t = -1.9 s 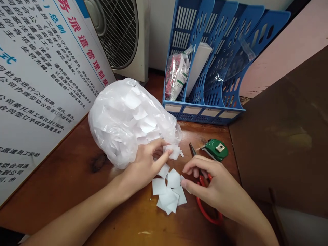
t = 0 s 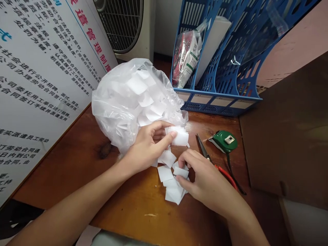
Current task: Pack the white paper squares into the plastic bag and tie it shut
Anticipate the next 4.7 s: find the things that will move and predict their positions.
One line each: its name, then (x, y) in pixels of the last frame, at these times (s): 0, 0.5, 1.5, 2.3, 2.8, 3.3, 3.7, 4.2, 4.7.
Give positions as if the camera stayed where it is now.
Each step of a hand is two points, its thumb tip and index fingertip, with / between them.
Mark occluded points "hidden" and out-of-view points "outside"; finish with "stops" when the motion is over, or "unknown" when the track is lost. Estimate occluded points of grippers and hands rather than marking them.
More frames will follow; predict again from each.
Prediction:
stack of white paper squares: (178, 136) (176, 132) (181, 144) (185, 142) (182, 140) (181, 133) stops
white paper square: (167, 158) (167, 158) (167, 158) (167, 158) (167, 158) (176, 162) (158, 195) hidden hidden
white paper square: (165, 174) (165, 174) (165, 174) (165, 174) (165, 174) (165, 174) (165, 174) (152, 188) hidden
white paper square: hidden (157, 216) (157, 216) (157, 216) (157, 216) (157, 216) (157, 216) (157, 216) (148, 220)
left hand: (180, 133)/(175, 130) (178, 130)/(175, 127) (180, 143)/(180, 137) (185, 146)/(184, 138) (181, 143)/(181, 136) (180, 138)/(177, 128) stops
right hand: (183, 175)/(182, 172) (172, 160)/(171, 159) (186, 153)/(185, 146) (192, 159)/(208, 164) (190, 179)/(184, 183) (179, 162)/(174, 154) (166, 186)/(164, 191) (161, 191)/(158, 195) (159, 213)/(149, 217)

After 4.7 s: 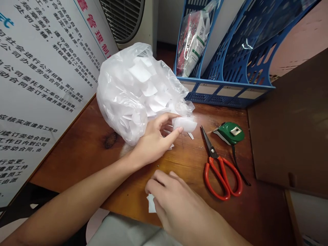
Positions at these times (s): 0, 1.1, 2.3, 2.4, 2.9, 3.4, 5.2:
translucent plastic bag with red characters: (139, 90) (139, 90) (139, 90) (139, 90) (139, 90) (139, 90) (128, 83)
stack of white paper squares: (184, 124) (185, 125) (190, 134) (190, 133) (192, 129) (194, 131) hidden
left hand: (185, 129)/(182, 119) (185, 130)/(184, 120) (188, 137)/(193, 129) (188, 137)/(193, 130) (189, 131)/(190, 128) (189, 128)/(193, 128) (123, 106)/(125, 101)
right hand: (162, 199)/(153, 202) (174, 223)/(170, 210) (195, 140)/(193, 136) (196, 139)/(194, 134) (195, 136)/(199, 129) (196, 136)/(199, 119) unknown

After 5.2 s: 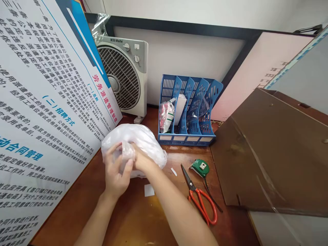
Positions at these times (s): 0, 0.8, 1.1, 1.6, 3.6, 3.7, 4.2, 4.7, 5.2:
white paper square: (149, 190) (149, 190) (153, 185) (157, 179) hidden hidden hidden hidden hidden
left hand: (131, 162)/(133, 159) (139, 157)/(139, 144) (137, 158)/(138, 146) (137, 158)/(139, 148) (141, 162)/(144, 156) (141, 161)/(143, 154) (136, 164)/(141, 164) (135, 166)/(140, 165) (145, 168)/(148, 169)

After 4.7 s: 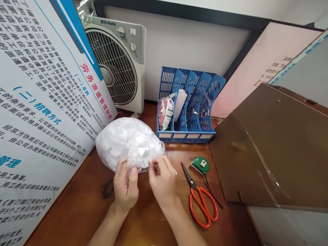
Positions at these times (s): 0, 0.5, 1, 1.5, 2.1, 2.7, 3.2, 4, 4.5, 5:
translucent plastic bag with red characters: (128, 143) (127, 143) (127, 144) (127, 144) (128, 144) (135, 140) (114, 139) (170, 161) (172, 154) (159, 156)
left hand: (133, 169)/(139, 167) (144, 169)/(147, 171) (143, 169)/(147, 170) (142, 169)/(146, 171) (147, 166)/(152, 165) (103, 123)/(113, 127) outside (105, 99)/(107, 107) (112, 102)/(113, 101) (118, 115)/(115, 115)
right hand: (153, 163)/(148, 164) (172, 173)/(170, 169) (184, 136)/(184, 133) (150, 166)/(148, 170) (157, 157)/(160, 152) (169, 112)/(167, 120) (172, 56)/(163, 72) (233, 103)/(228, 111) (240, 109)/(232, 111) (217, 115)/(212, 120)

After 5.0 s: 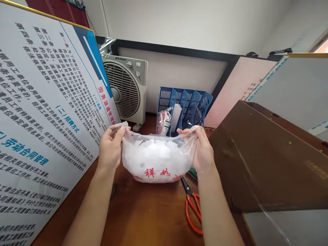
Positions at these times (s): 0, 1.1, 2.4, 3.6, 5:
translucent plastic bag with red characters: (157, 157) (154, 169) (157, 169) (152, 170) (156, 188)
left hand: (127, 124)/(124, 125) (157, 146)/(155, 150) (157, 151)/(159, 153) (158, 152)/(159, 155) (144, 168)/(138, 181)

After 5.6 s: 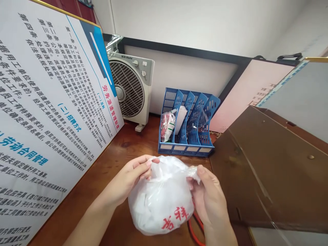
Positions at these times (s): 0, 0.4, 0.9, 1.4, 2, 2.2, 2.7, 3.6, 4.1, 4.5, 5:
translucent plastic bag with red characters: (161, 195) (153, 193) (155, 186) (154, 184) (153, 187) (152, 183) (153, 182) (154, 180) (153, 184) (155, 184) (156, 190)
left hand: (152, 160)/(159, 162) (146, 154)/(151, 158) (155, 150)/(158, 152) (152, 147)/(154, 152) (142, 150)/(133, 165) (142, 154)/(130, 170) (132, 160)/(122, 174) (148, 156)/(152, 146) (156, 164)/(164, 155) (162, 162)/(168, 160) (162, 166)/(160, 177)
right hand: (195, 166)/(192, 177) (190, 174)/(186, 177) (178, 165)/(177, 169) (187, 177)/(183, 183) (194, 164)/(193, 176) (191, 165)/(197, 183) (191, 170)/(197, 184) (181, 158)/(178, 149) (164, 155)/(157, 161) (171, 150)/(159, 164) (171, 148)/(160, 159)

